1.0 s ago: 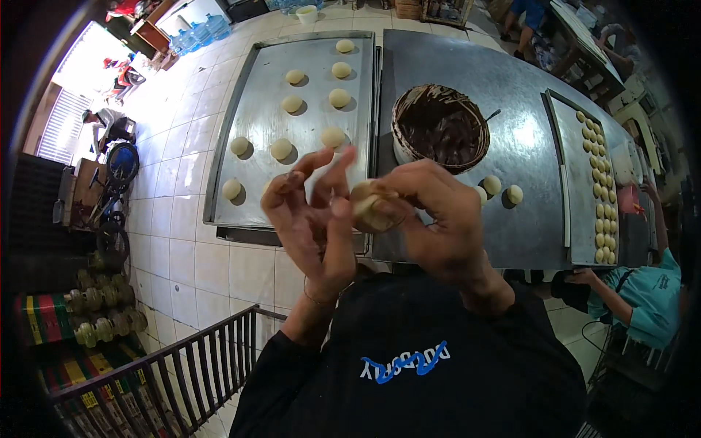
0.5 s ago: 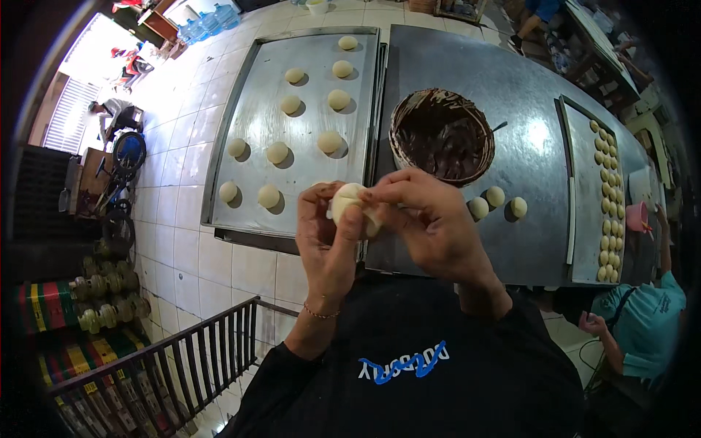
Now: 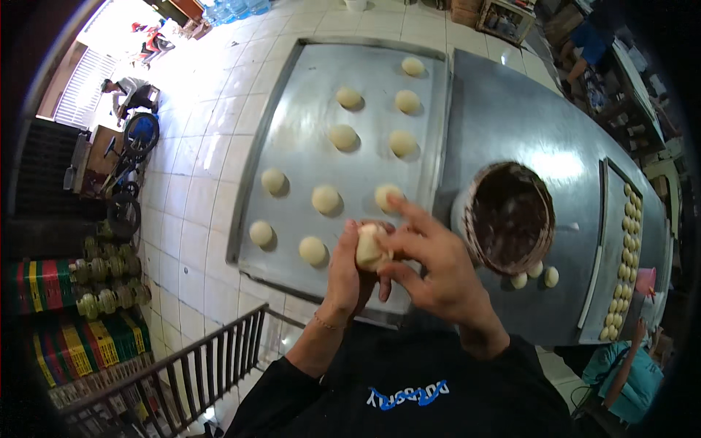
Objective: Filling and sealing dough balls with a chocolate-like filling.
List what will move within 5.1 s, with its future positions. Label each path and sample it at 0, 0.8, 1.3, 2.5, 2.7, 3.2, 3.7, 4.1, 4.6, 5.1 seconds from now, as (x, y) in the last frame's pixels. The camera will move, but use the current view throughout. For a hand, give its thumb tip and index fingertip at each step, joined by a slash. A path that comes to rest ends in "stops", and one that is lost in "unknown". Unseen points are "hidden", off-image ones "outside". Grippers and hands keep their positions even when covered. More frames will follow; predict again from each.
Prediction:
pale round dough ball: (371, 246) (363, 63) (343, 58) (365, 60) stops
pale round dough ball: (518, 279) (518, 279) (518, 279) (495, 328) (335, 200) (289, 137) stops
pale round dough ball: (551, 277) (551, 277) (551, 277) (532, 293) (440, 285) (305, 100) (305, 100) (305, 100) (305, 100) (295, 100)
pale round dough ball: (535, 269) (535, 269) (535, 269) (535, 269) (535, 269) (535, 269) (535, 269) (514, 273) (320, 72) (312, 57)
left hand: (348, 222)/(390, 230) (349, 72)/(353, 49) (344, 72)/(347, 58) (503, 326)/(507, 312) (342, 205)/(335, 186) (283, 160)/(267, 145) (309, 135)/(300, 124) (292, 224)/(285, 207) (245, 256)/(239, 253) (245, 263)/(243, 258)
right hand: (393, 254)/(387, 238) (365, 75)/(367, 52) (406, 300)/(407, 287) (530, 294)/(529, 285) (435, 302)/(431, 278) (295, 112)/(301, 79) (523, 318)/(533, 318) (508, 268)/(512, 263) (321, 79)/(324, 63) (296, 109)/(302, 95)

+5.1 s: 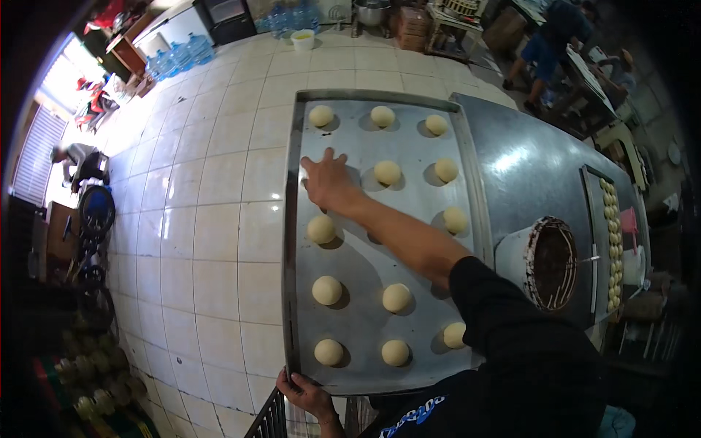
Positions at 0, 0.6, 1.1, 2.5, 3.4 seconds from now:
pale round dough ball: (309, 175) (333, 171) stops
large metal baking tray: (382, 230) (382, 230) (382, 230) (382, 230) (370, 237)
left hand: (292, 376)/(286, 370) (292, 371)/(284, 362) (292, 374)/(282, 367) (393, 330)/(378, 307) (381, 359)/(362, 363)
right hand: (306, 184)/(308, 165) (358, 173)/(371, 156) (361, 118)/(369, 102) (430, 319)/(438, 283) (508, 351)/(505, 341)

